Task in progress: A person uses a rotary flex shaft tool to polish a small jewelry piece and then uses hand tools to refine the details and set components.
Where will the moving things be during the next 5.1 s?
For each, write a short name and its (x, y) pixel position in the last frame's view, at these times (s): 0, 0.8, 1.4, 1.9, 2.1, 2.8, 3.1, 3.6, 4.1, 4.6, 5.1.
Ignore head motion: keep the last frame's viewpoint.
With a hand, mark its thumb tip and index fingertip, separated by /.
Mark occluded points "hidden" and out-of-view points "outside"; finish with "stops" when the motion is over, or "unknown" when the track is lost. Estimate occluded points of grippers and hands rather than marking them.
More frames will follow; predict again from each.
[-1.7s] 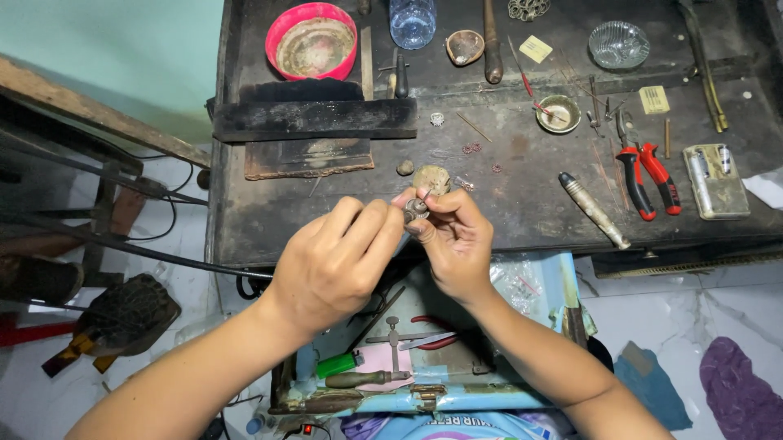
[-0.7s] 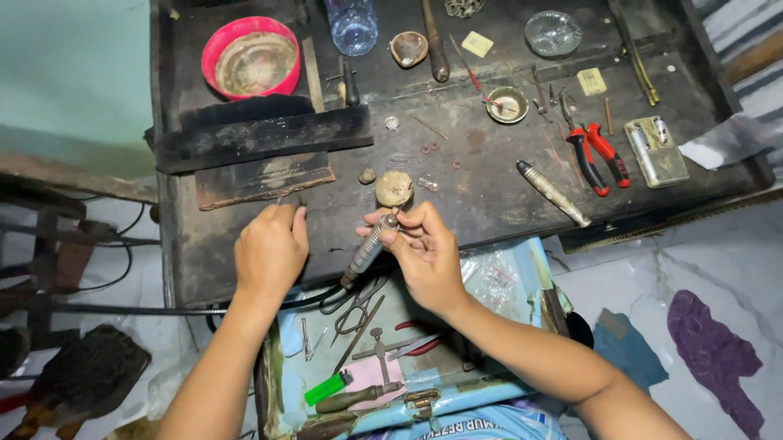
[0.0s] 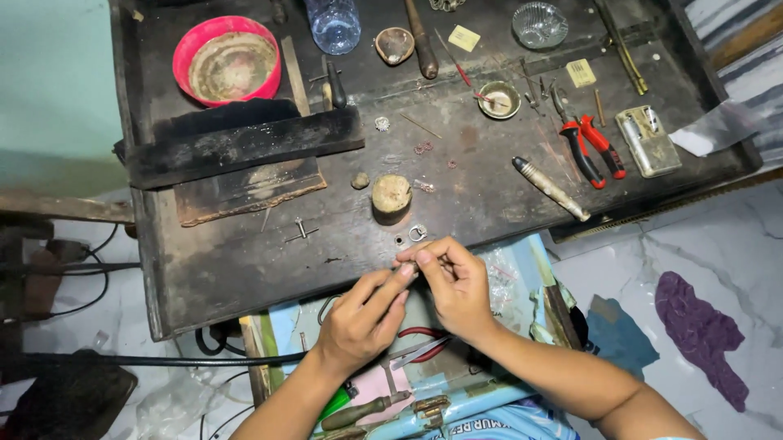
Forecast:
ribbed metal flex shaft handpiece: (401, 273) (409, 286) (418, 270) (436, 263) (434, 263) (424, 280) (410, 282) (412, 273) (412, 279) (361, 261) (360, 251)
small T-shaped chuck key: (301, 231) (330, 234) (320, 234) (445, 280) (446, 276) (411, 274) (403, 267) (333, 235) (310, 225) stops
thin metal bur: hidden hidden hidden hidden hidden hidden hidden (445, 248) (444, 255) (529, 139) hidden
left hand: (400, 294)/(407, 269) (324, 246)/(321, 228) (317, 253)/(326, 233) (432, 293)/(451, 271) (437, 289)/(456, 268) (417, 287)/(389, 238) (404, 293)/(420, 269) (331, 234)/(330, 234) (414, 293)/(417, 261) (371, 271)/(358, 232) (369, 263)/(350, 222)
right hand: (421, 260)/(417, 267) (434, 274)/(442, 262) (437, 261)/(439, 238) (443, 275)/(452, 258) (442, 276)/(448, 255) (431, 286)/(441, 269) (423, 281)/(431, 265) (424, 250)/(427, 244) (445, 242)/(439, 255) (532, 147)/(533, 136) (606, 101)/(590, 73)

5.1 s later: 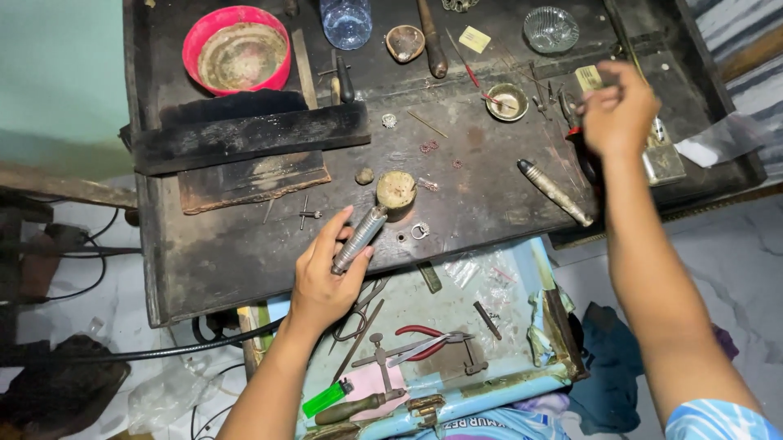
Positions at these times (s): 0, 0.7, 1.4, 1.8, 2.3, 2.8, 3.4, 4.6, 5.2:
ribbed metal flex shaft handpiece: (358, 240) (338, 218) (319, 215) (325, 219) (343, 228) (370, 248) (379, 248) (383, 251) (378, 246)
small yellow bur case: (473, 39) (473, 39) (473, 39) (470, 47) (421, 217) (403, 274) (406, 280) (402, 280) (402, 274)
left hand: (367, 252)/(349, 211) (350, 242)/(362, 226) (337, 238)/(339, 213) (343, 244)/(347, 219) (393, 277)/(363, 226) (402, 292)/(392, 254) (409, 295)/(399, 261) (412, 297)/(403, 264) (406, 293)/(396, 263)
right hand: (607, 101)/(592, 72) (703, 67)/(701, 52) (542, 83)/(545, 68) (478, 59)/(481, 40) (431, 233)/(432, 195) (416, 277)/(418, 250) (414, 273)/(412, 260) (414, 279)/(407, 287) (417, 291)/(399, 285)

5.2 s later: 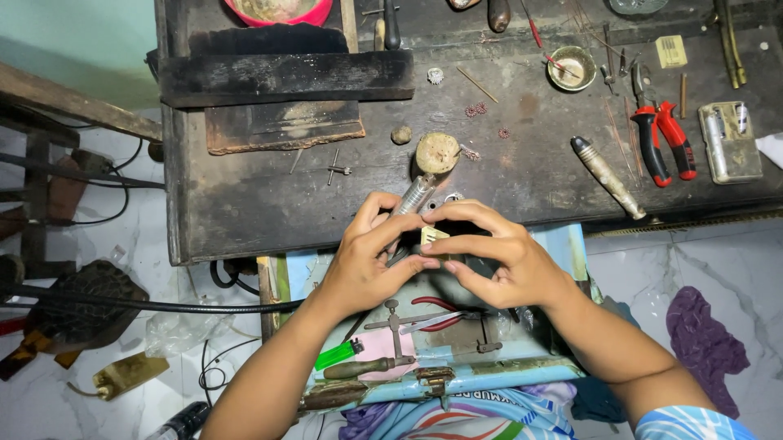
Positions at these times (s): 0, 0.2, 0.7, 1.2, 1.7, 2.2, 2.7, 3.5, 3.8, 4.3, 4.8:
ribbed metal flex shaft handpiece: (410, 205) (410, 204) (425, 210) (395, 190) (397, 192) (398, 208) (403, 220) (414, 227) stops
small yellow bur case: (434, 240) (433, 245) (442, 251) (568, 12) outside stops
dark tapered polishing bit: (608, 78) (608, 78) (608, 78) (608, 78) (608, 78) (608, 78) (622, 40) (480, 195) (474, 200) (469, 201) (460, 192)
left hand: (434, 259)/(426, 226) (432, 257)/(426, 224) (437, 263)/(437, 229) (402, 221)/(411, 199) (399, 218)/(407, 195) (403, 225)/(402, 185) (410, 233)/(417, 199) (419, 239)/(435, 223) (422, 240)/(439, 223) (420, 240)/(442, 219) (417, 236)/(439, 211)
right hand: (447, 259)/(429, 251) (443, 262)/(428, 237) (443, 256)/(442, 222) (572, 29)/(579, 5) outside (657, 50)/(659, 40) (626, 63)/(622, 46) (479, 204)/(481, 191) (472, 207)/(475, 195) (463, 210)/(462, 192) (452, 219)/(452, 179)

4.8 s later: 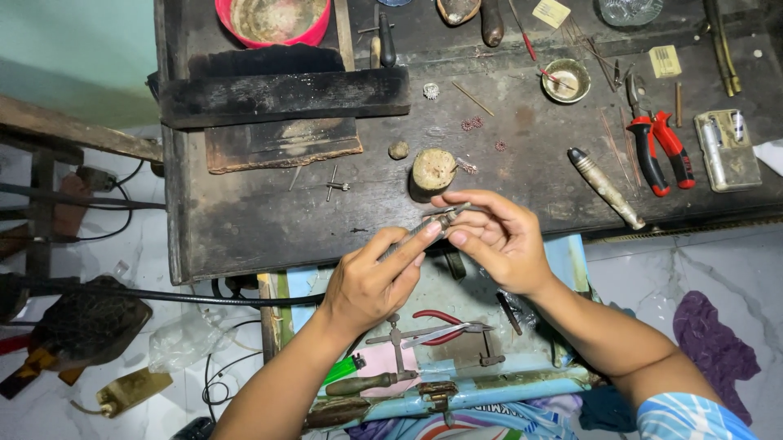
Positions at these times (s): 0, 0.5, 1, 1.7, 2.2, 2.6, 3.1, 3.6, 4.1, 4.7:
ribbed metal flex shaft handpiece: (414, 238) (420, 232) (415, 248) (441, 237) (447, 237) (455, 235) (450, 246) stops
small T-shaped chuck key: (335, 185) (335, 185) (335, 186) (438, 248) (456, 249) (457, 251) (458, 255) (460, 250) (463, 255) (456, 256)
dark tapered polishing bit: (459, 208) (449, 199) (462, 209) (469, 217) (467, 221) (470, 216) (473, 221) stops
left hand: (417, 253)/(438, 227) (415, 249)/(424, 213) (334, 193)/(328, 175) (437, 253)/(446, 240) (453, 261)/(462, 236) (472, 265)/(474, 258) (452, 258)/(460, 248) (456, 259)/(463, 244) (461, 260)/(468, 247) (456, 259)/(462, 247)
right hand: (452, 234)/(451, 194) (435, 226)/(431, 195) (448, 233)/(437, 205) (453, 242)/(452, 215) (452, 249)/(454, 228) (459, 242)/(447, 217) (455, 251)/(472, 240) (453, 252)/(471, 247) (449, 247)/(467, 247) (448, 248)/(465, 249)

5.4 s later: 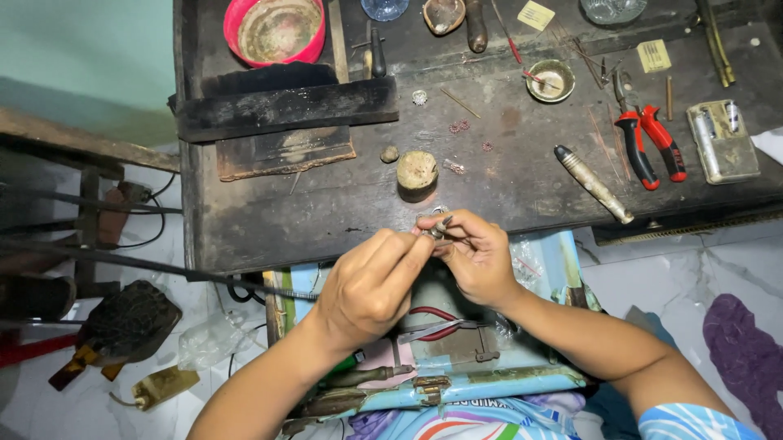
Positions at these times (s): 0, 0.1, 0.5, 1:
right hand: (432, 241)/(424, 224) (431, 244)/(430, 227) (424, 250)/(446, 240) (434, 246)/(429, 225)

